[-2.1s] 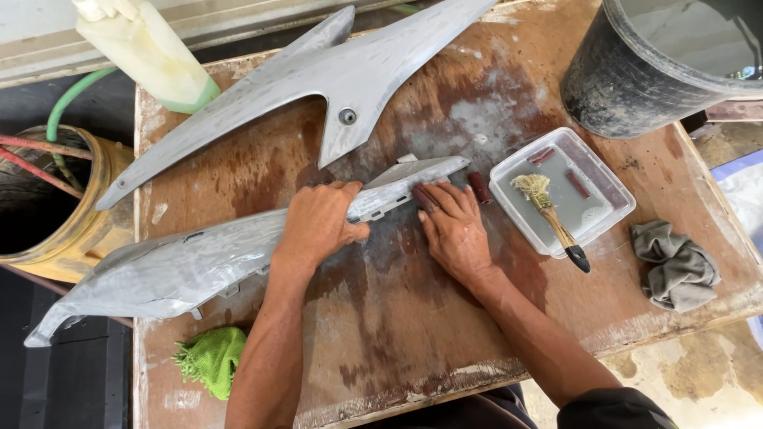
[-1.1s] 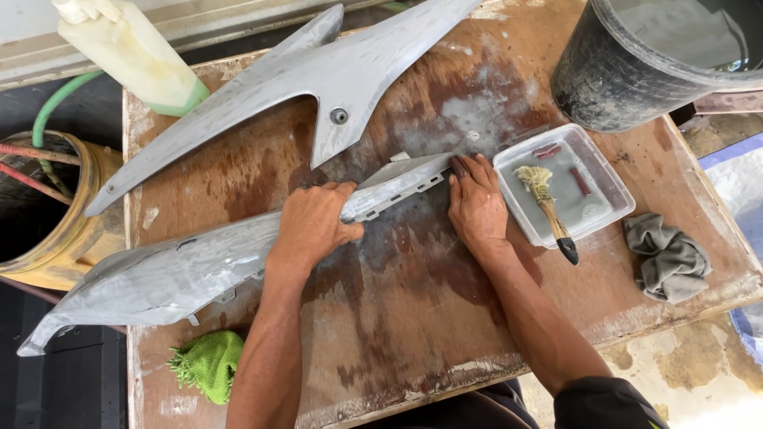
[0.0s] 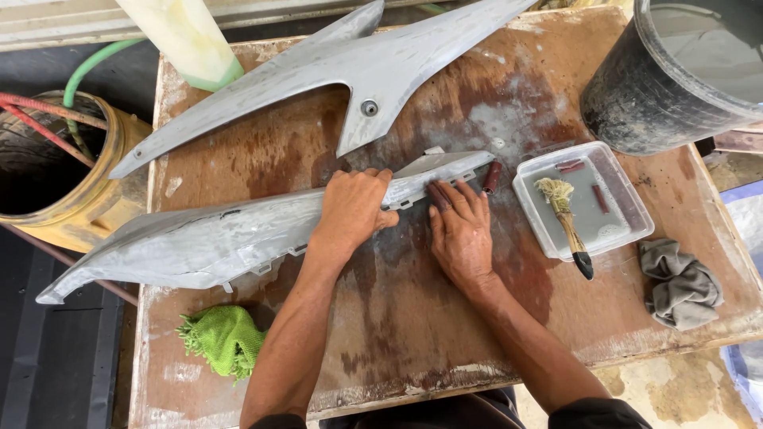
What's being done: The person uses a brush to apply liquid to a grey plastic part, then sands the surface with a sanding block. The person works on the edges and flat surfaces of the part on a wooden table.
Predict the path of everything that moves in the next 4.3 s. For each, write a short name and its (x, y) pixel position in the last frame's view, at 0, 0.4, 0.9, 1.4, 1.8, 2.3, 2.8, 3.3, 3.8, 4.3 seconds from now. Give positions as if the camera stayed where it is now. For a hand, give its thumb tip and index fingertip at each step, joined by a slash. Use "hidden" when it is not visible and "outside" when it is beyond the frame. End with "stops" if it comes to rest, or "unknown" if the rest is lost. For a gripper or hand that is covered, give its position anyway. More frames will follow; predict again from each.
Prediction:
dark red sanding block: (436, 194) (429, 199) (405, 209) (427, 200) (416, 202) (435, 188) (472, 168) (489, 154) (450, 184) (419, 200)
right hand: (430, 211)/(429, 188) (423, 212)/(422, 194) (401, 223)/(396, 203) (421, 213)/(417, 194) (412, 217)/(408, 194) (429, 204)/(425, 180) (466, 181)/(469, 164) (478, 164)/(488, 147) (443, 198)/(443, 182) (417, 215)/(408, 195)

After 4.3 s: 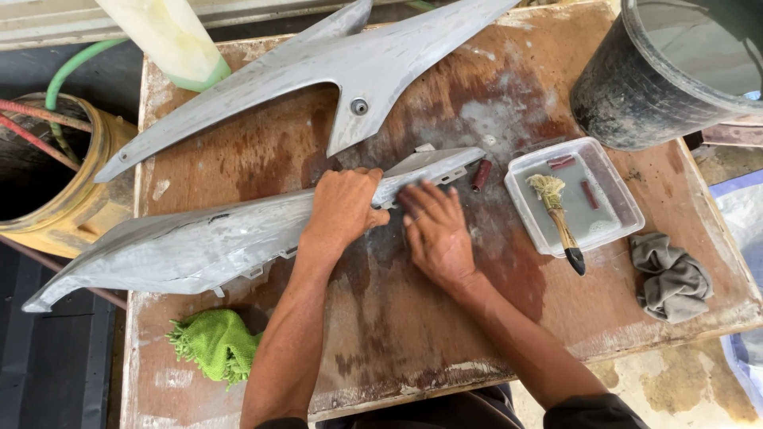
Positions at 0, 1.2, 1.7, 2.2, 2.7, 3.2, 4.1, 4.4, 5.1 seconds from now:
long grey plastic panel with slotted edge: (258, 231) (264, 236) (268, 247) (265, 248) (267, 248) (265, 251) (265, 251) (264, 250) (272, 237)
dark red sanding block: (408, 200) (437, 171) (420, 173) (405, 178) (432, 157) (432, 162) (400, 183) (418, 177) (432, 166)
left hand: (390, 216)/(376, 175) (385, 218)/(377, 175) (376, 220)/(377, 181) (389, 210)/(379, 178) (389, 205)/(378, 180) (389, 205)/(378, 178) (390, 208)/(376, 174) (389, 209)/(373, 171) (327, 240)/(296, 210)
right hand: (406, 215)/(397, 195) (431, 185)/(429, 159) (415, 189)/(409, 172) (402, 191)/(395, 172) (429, 168)/(425, 152) (432, 174)/(426, 157) (401, 192)/(389, 179) (419, 184)/(407, 174) (430, 176)/(422, 161)

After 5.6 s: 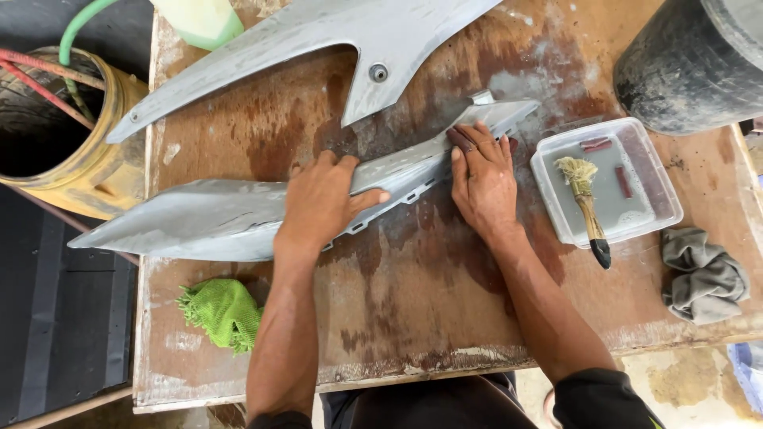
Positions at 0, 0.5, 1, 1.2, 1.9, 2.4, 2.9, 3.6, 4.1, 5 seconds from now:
long grey plastic panel with slotted edge: (305, 205) (310, 204) (303, 204) (301, 206) (297, 203) stops
dark red sanding block: (459, 139) (453, 143) (429, 147) (431, 149) (450, 132) (379, 152) (418, 156) (443, 149) (456, 145) (377, 171)
left hand: (381, 196)/(353, 169) (402, 191)/(363, 169) (403, 195)/(365, 173) (402, 198)/(366, 172) (373, 217)/(334, 175) (372, 216)/(326, 156) (370, 217)/(333, 158) (368, 225)/(341, 173) stops
right hand: (454, 151)/(449, 132) (446, 155)/(441, 137) (427, 157)/(421, 147) (429, 159)/(420, 146) (442, 138)/(445, 141) (382, 147)/(407, 168) (415, 167)/(410, 152) (438, 160)/(436, 146) (454, 160)/(449, 140) (375, 184)/(370, 173)

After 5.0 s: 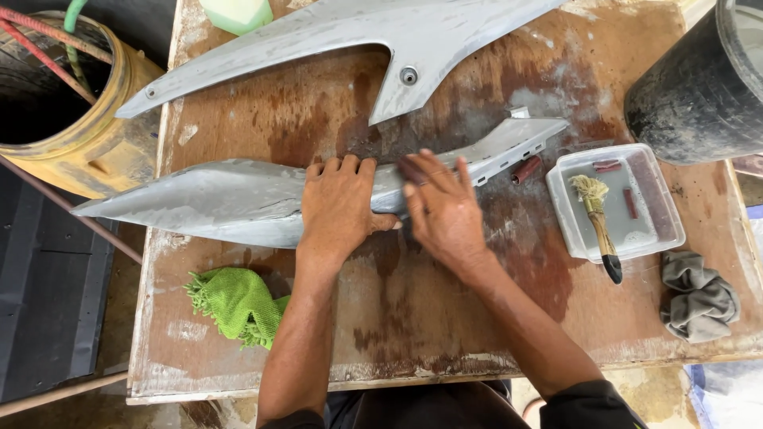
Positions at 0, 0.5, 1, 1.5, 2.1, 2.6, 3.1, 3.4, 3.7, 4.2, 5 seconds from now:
long grey plastic panel with slotted edge: (320, 200) (320, 200) (318, 199) (320, 199) (329, 197) (328, 198) (327, 199) (326, 198) (325, 198) (325, 196) (338, 184)
dark red sanding block: (410, 170) (406, 175) (440, 172) (479, 158) (451, 174) (429, 177) (420, 175) (446, 164) (444, 165) (465, 160) (469, 146)
left hand: (389, 223)/(367, 171) (389, 224)/(368, 169) (395, 221)/(369, 167) (396, 223)/(371, 167) (405, 219)/(375, 167) (405, 217)/(374, 167) (405, 216)/(375, 168) (403, 214)/(373, 167) (402, 215)/(374, 168) (404, 213)/(374, 166) (414, 196)/(382, 159)
right hand: (407, 183)/(401, 172) (400, 187)/(392, 173) (434, 187)/(427, 163) (472, 171)/(469, 149) (444, 187)/(437, 163) (428, 191)/(416, 170) (419, 189)/(407, 171) (444, 172)/(433, 161) (444, 176)/(433, 160) (461, 173)/(452, 154) (467, 156)/(456, 144)

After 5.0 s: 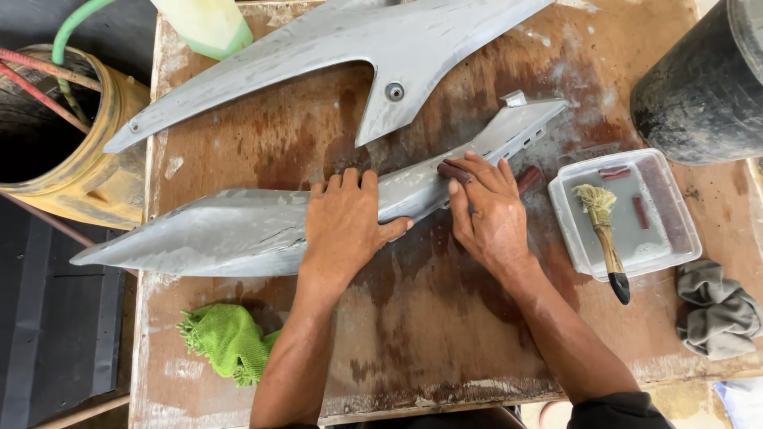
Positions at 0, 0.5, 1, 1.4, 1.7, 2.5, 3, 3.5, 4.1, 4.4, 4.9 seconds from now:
dark red sanding block: (453, 173) (449, 184) (447, 182) (423, 189) (416, 184) (401, 191) (446, 173) (468, 164) (467, 169) (450, 179) (448, 177)
left hand: (402, 224)/(366, 187) (405, 223)/(369, 182) (405, 224)/(369, 182) (404, 223)/(368, 183) (405, 224)/(368, 182) (401, 226)/(367, 181) (406, 227)/(398, 169) (408, 233)/(415, 180) (406, 212)/(403, 176) stops
right hand: (451, 184)/(440, 170) (447, 195)/(437, 179) (445, 192)/(433, 175) (423, 201)/(410, 179) (413, 196)/(402, 177) (399, 209)/(388, 188) (448, 184)/(438, 162) (465, 177)/(456, 158) (461, 183)/(454, 159) (448, 190)/(437, 168) (445, 191)/(433, 169)

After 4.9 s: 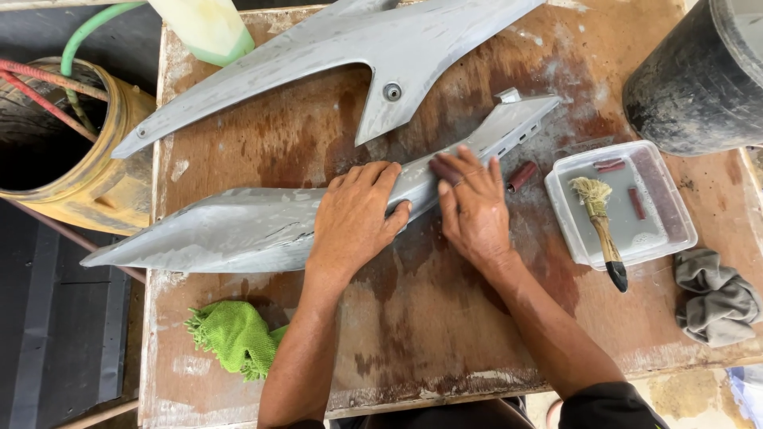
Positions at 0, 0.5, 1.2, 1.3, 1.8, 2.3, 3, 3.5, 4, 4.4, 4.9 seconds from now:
long grey plastic panel with slotted edge: (324, 213) (322, 214) (322, 213) (321, 214) (321, 217) (298, 237) (294, 241) stops
dark red sanding block: (445, 170) (447, 166) (446, 161) (465, 152) (488, 145) (479, 149) (455, 157) (447, 164) (455, 152) (441, 156) (451, 161)
right hand: (442, 184)/(430, 162) (444, 181)/(434, 160) (442, 175)/(433, 156) (463, 164)/(456, 147) (482, 156)/(477, 138) (474, 161)/(468, 143) (453, 171)/(445, 151) (445, 177)/(434, 160) (453, 166)/(445, 146) (440, 170)/(429, 152) (448, 175)/(439, 154)

